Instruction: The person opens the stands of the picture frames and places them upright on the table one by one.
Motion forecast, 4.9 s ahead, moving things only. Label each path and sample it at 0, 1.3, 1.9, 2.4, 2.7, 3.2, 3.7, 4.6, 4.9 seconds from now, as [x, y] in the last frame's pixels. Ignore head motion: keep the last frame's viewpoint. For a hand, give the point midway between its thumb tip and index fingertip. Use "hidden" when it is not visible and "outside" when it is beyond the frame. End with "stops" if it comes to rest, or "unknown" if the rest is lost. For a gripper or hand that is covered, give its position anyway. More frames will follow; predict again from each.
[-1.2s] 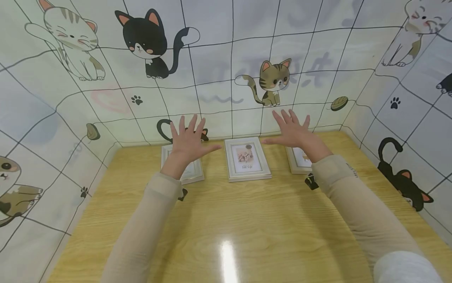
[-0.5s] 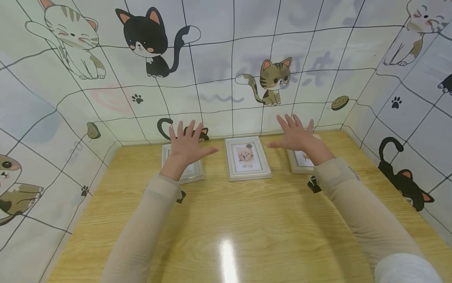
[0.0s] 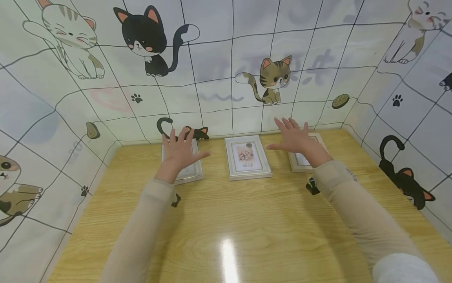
left hand: [203, 141] [181, 154] [176, 159] [174, 166] [170, 167] [169, 170] stops
right hand: [274, 132] [229, 150] [220, 156] [213, 160] [209, 163] [203, 168] [202, 168] [204, 171] [204, 172]

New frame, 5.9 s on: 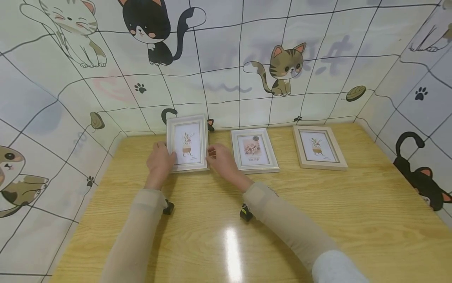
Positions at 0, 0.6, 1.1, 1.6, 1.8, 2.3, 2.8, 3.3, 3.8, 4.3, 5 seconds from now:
left hand: [171, 149] [172, 146] [173, 143] [175, 142] [175, 142] [175, 142] [176, 141] [177, 141] [178, 141] [181, 141] [183, 148]
right hand: [209, 153] [211, 153] [212, 157] [210, 159] [210, 161] [208, 162] [206, 165] [205, 167] [202, 169] [198, 165] [198, 166]

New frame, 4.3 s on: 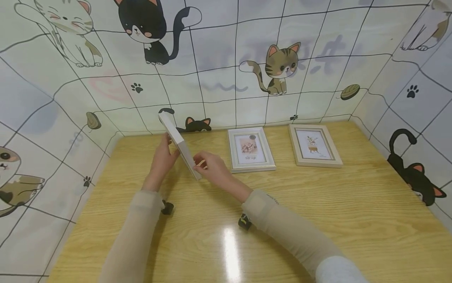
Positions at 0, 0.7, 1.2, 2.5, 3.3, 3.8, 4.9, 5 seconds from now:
left hand: [178, 140] [180, 147] [183, 154] stops
right hand: [195, 164] [195, 165] [195, 164] [189, 168] [192, 160] [189, 153] [184, 144] [184, 144]

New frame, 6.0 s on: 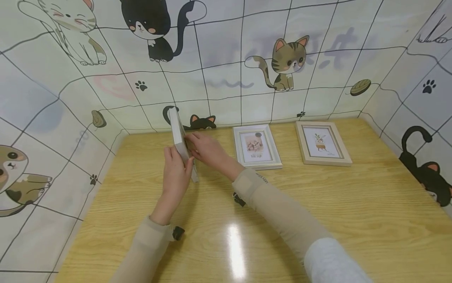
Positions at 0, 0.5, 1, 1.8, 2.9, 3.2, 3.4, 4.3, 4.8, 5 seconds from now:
white frame with potted plant picture: [181, 141] [184, 140] [186, 138] [196, 137] [201, 137] [201, 138] [201, 138] [200, 141] [192, 142] [187, 143]
left hand: [188, 150] [189, 150] [192, 150] [200, 147] [204, 153] [204, 153] [204, 153] [203, 158] [201, 156] [199, 153]
right hand: [190, 144] [192, 143] [195, 142] [203, 141] [208, 140] [212, 141] [216, 140] [227, 143] [230, 144] [232, 144]

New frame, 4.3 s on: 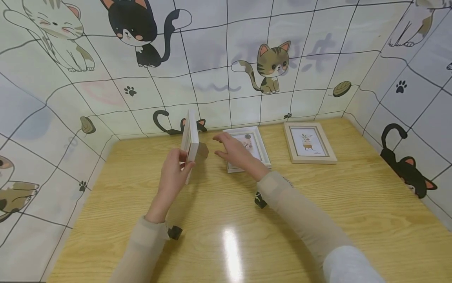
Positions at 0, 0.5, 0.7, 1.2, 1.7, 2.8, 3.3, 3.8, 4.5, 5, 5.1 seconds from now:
white frame with potted plant picture: [190, 143] [183, 145] [178, 146] [171, 147] [170, 147] [170, 148] [170, 148] [170, 143] [168, 140] stops
left hand: [193, 160] [191, 158] [189, 155] [183, 149] [154, 141] [160, 146] [159, 146] [156, 148] [155, 150] [148, 141] [148, 140]
right hand: [217, 145] [220, 146] [222, 146] [225, 146] [228, 146] [246, 138] [253, 138] [256, 138] [259, 138] [262, 140] [263, 140]

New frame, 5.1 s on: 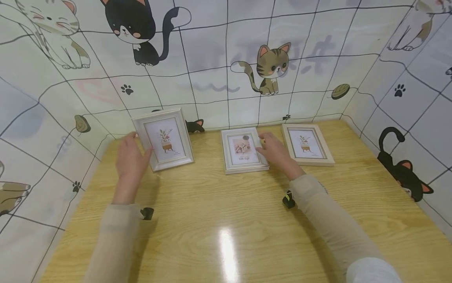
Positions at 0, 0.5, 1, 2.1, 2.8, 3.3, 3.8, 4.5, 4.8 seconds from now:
left hand: [144, 140] [158, 141] [168, 146] [172, 150] [175, 153] [177, 156] [178, 156] [181, 157] [183, 157]
right hand: [261, 142] [262, 141] [262, 143] [262, 149] [262, 151] [262, 149] [263, 149] [264, 149] [262, 146]

